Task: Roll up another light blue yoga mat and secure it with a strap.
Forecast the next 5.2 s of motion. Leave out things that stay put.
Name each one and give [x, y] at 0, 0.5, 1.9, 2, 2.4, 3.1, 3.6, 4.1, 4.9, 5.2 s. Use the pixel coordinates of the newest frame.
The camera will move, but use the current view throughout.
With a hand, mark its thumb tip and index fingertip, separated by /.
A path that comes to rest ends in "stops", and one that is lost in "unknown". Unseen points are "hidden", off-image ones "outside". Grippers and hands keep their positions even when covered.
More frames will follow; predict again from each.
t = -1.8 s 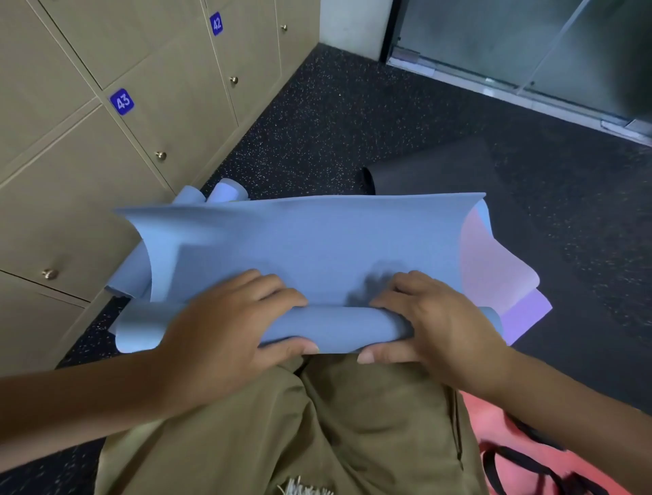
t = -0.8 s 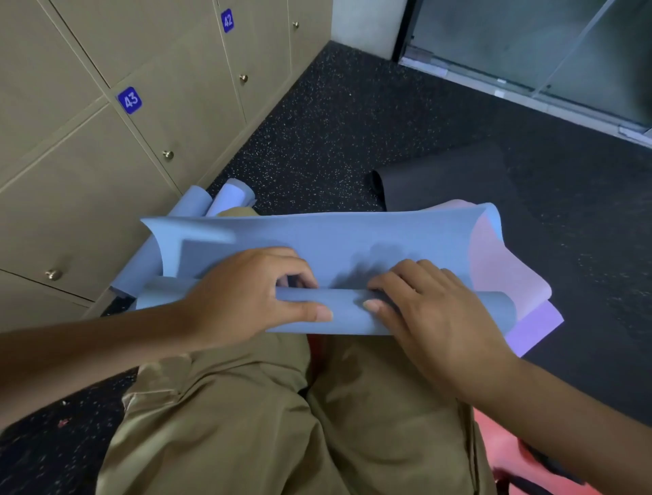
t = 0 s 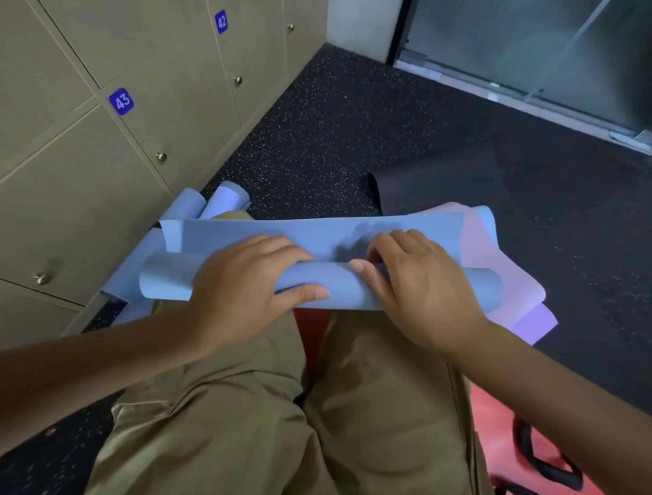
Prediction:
light blue yoga mat: [321, 270] [319, 260] [329, 225] [331, 222] [335, 213] [386, 140] [375, 224] [326, 266] [340, 228] [345, 219]
left hand: [327, 284]/[308, 264] [333, 273]/[317, 245] [355, 259]/[329, 214] [355, 256]/[328, 215] [360, 241]/[330, 213] [432, 168]/[380, 137] [417, 261]/[386, 193] [369, 278]/[346, 240] [378, 227]/[358, 204] [378, 199]/[359, 178]
right hand: [356, 261]/[377, 266] [354, 234]/[372, 254] [373, 196]/[391, 210] [380, 211]/[401, 215] [389, 201]/[421, 217] [529, 54]/[534, 65] [445, 82]/outside [328, 171]/[329, 47] [320, 141]/[319, 40] [324, 165]/[325, 52]

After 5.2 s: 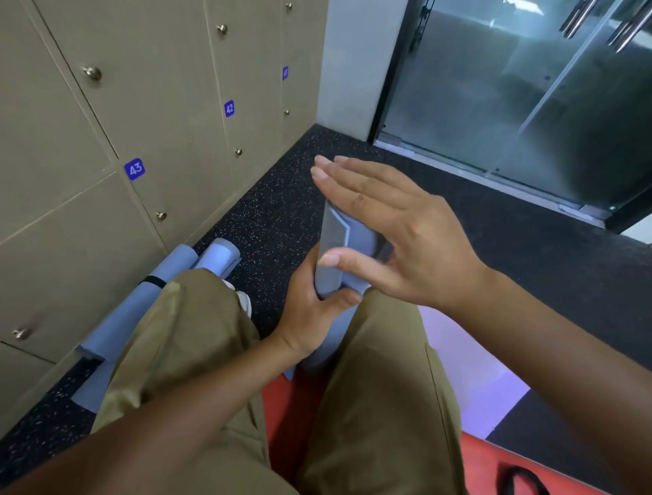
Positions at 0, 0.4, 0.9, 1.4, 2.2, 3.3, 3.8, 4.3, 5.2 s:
light blue yoga mat: [336, 284] [386, 268] [378, 305] [378, 322] [384, 317] [380, 316] [404, 301] [337, 301] [317, 300]
black elastic strap loop: [523, 482] [523, 482] [523, 482] [523, 482] [512, 423] [546, 346] [494, 266] [342, 253] [296, 272]
left hand: [362, 268]/[346, 248] [430, 280]/[402, 248] [473, 354]/[430, 312] [477, 374]/[430, 332] [483, 361]/[432, 329] [471, 342]/[420, 317] [467, 330]/[429, 291] [366, 313]/[366, 258] [293, 209]/[300, 235]
right hand: [322, 245]/[324, 170] [424, 222]/[431, 167] [591, 389]/[569, 334] [521, 472]/[522, 453] [517, 424]/[522, 433] [526, 343]/[525, 309] [466, 299]/[472, 235] [356, 289]/[341, 217] [323, 283]/[312, 171]

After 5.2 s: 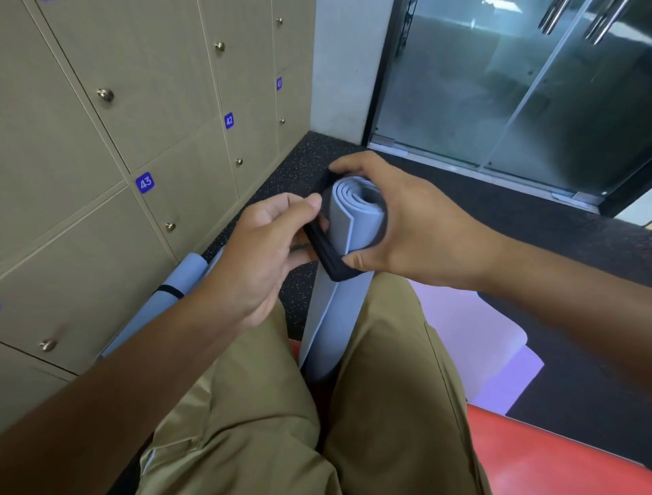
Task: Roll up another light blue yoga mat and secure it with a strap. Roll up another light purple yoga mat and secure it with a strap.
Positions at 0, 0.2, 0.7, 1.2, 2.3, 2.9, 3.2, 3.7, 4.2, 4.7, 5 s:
light blue yoga mat: [341, 278] [344, 281] [349, 274] [348, 270] [296, 133] [197, 255] [181, 314] [168, 323] [183, 279] stops
black elastic strap loop: [326, 250] [333, 258] [339, 294] [342, 291] [295, 115] [218, 221] [193, 275] hidden hidden hidden hidden
left hand: [315, 200]/[322, 222] [314, 214]/[315, 230] [318, 259]/[320, 266] [325, 264]/[318, 278] [313, 117]/[292, 89] [234, 220]/[218, 204] [213, 278]/[192, 270] [199, 283]/[179, 269] [235, 250]/[227, 238] [325, 244]/[322, 237] [336, 263]/[333, 257]
right hand: [346, 263]/[330, 166] [355, 269]/[358, 132] [346, 303]/[376, 196] [350, 283]/[361, 228] [362, 169]/[359, 152] [300, 210]/[300, 201] [285, 241]/[286, 235] [279, 253]/[280, 247] [308, 240]/[310, 233] [381, 247]/[384, 242] [374, 285]/[372, 275]

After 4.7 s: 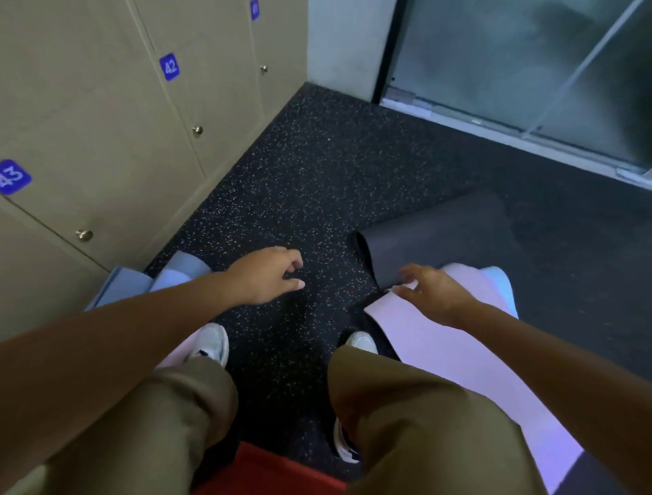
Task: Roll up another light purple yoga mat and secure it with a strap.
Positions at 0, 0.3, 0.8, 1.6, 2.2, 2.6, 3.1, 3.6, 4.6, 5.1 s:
light purple yoga mat: [474, 357] [474, 357] [474, 357] [480, 345] [534, 353] [619, 286] outside [420, 383] outside outside
left hand: [302, 284]/[300, 267] [322, 302]/[320, 289] [314, 314]/[313, 301] [333, 314]/[330, 303] [383, 304]/[378, 286] [581, 262]/[557, 182] unknown
right hand: [394, 288]/[399, 275] [380, 327]/[379, 308] [379, 318]/[363, 301] [381, 325]/[379, 304] [483, 298]/[502, 282] outside unknown

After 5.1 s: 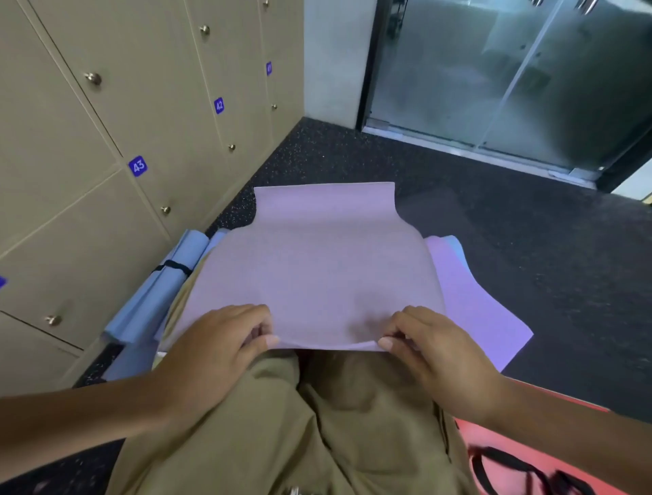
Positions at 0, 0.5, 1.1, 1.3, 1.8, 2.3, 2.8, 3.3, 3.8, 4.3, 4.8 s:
light purple yoga mat: [321, 274] [319, 264] [319, 263] [316, 266] [310, 273] [313, 274] [311, 271] [312, 260] [314, 245] stops
left hand: [275, 341]/[261, 347] [278, 319]/[264, 326] [278, 309]/[274, 313] [274, 333]/[270, 316] [268, 331]/[253, 328] [258, 331]/[252, 307] [258, 314]/[255, 304] [264, 293]/[259, 301] [263, 286]/[257, 287] [274, 291]/[260, 282] [271, 287]/[258, 281]
right hand: [385, 336]/[392, 348] [380, 327]/[386, 331] [380, 320]/[383, 326] [374, 345]/[385, 328] [367, 332]/[384, 328] [369, 323]/[370, 316] [370, 326]/[375, 313] [373, 296]/[368, 302] [364, 288]/[377, 278] [365, 283]/[381, 289] [360, 303]/[378, 286]

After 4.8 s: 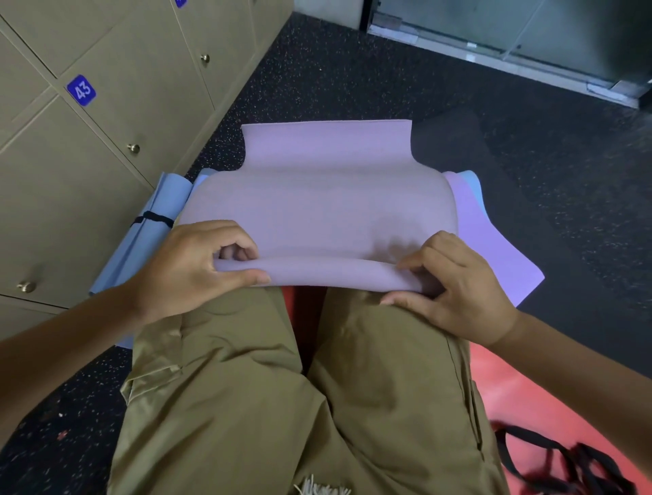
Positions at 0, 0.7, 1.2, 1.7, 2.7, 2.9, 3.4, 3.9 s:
light purple yoga mat: [324, 214] [318, 205] [323, 187] [328, 181] [324, 173] [330, 183] stops
left hand: [269, 274]/[252, 263] [271, 253]/[252, 256] [272, 223]/[266, 221] [281, 239]/[280, 215] [293, 233]/[274, 208] [290, 214]/[276, 213] [285, 189]/[290, 175] [311, 214]/[280, 180]
right hand: [384, 290]/[405, 264] [390, 244]/[394, 249] [388, 219]/[403, 217] [389, 198]/[405, 206] [379, 201]/[386, 205] [377, 213]/[393, 199] [376, 185]/[379, 197] [360, 199]/[384, 175]

